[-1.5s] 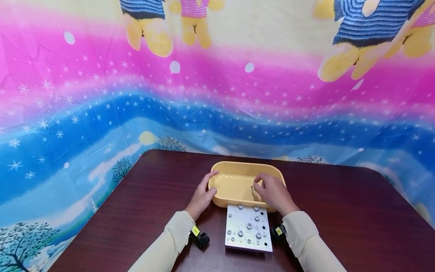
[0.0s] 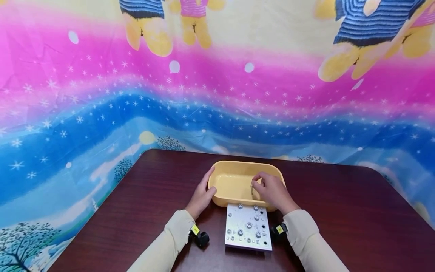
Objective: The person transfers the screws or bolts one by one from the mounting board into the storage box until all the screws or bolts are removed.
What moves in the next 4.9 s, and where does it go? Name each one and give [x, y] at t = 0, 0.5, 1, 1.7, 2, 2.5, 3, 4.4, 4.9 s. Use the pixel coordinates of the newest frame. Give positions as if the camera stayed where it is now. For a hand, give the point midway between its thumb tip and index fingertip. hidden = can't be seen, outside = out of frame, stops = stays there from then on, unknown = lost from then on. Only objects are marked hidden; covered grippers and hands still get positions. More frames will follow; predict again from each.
right hand: [255, 183] [257, 181] [255, 197] [253, 225] [254, 228] [253, 231] [253, 232] [254, 229] [254, 227]

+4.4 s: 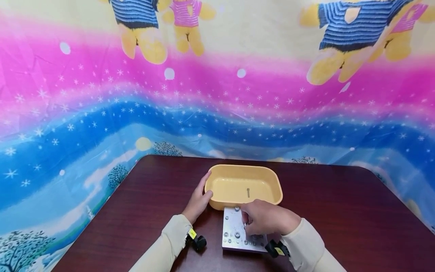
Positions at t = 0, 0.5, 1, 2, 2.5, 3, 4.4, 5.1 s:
thick silver bolt: [246, 225] [246, 225] [246, 223] [242, 195] [249, 188] [251, 188] [253, 195] [253, 195]
right hand: [248, 229] [249, 227] [249, 223] [247, 197] [253, 190] [256, 190] stops

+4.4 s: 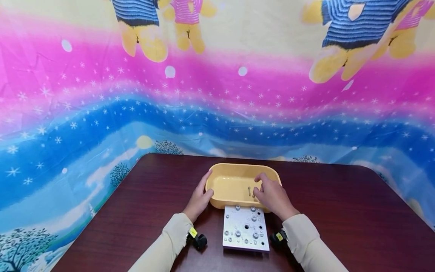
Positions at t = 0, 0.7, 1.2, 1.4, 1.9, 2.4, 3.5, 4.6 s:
right hand: [257, 186] [257, 186] [257, 186] [257, 186] [256, 186] [256, 186] [250, 199] [249, 234]

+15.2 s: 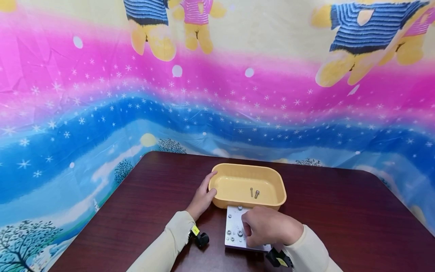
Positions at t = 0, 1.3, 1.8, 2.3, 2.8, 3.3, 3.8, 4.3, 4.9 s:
small silver bolt: [248, 238] [248, 236] [248, 235] [242, 201] [254, 185] [256, 185] [259, 189] [255, 198] [255, 198]
right hand: [252, 241] [253, 235] [252, 231] [251, 201] [260, 187] stops

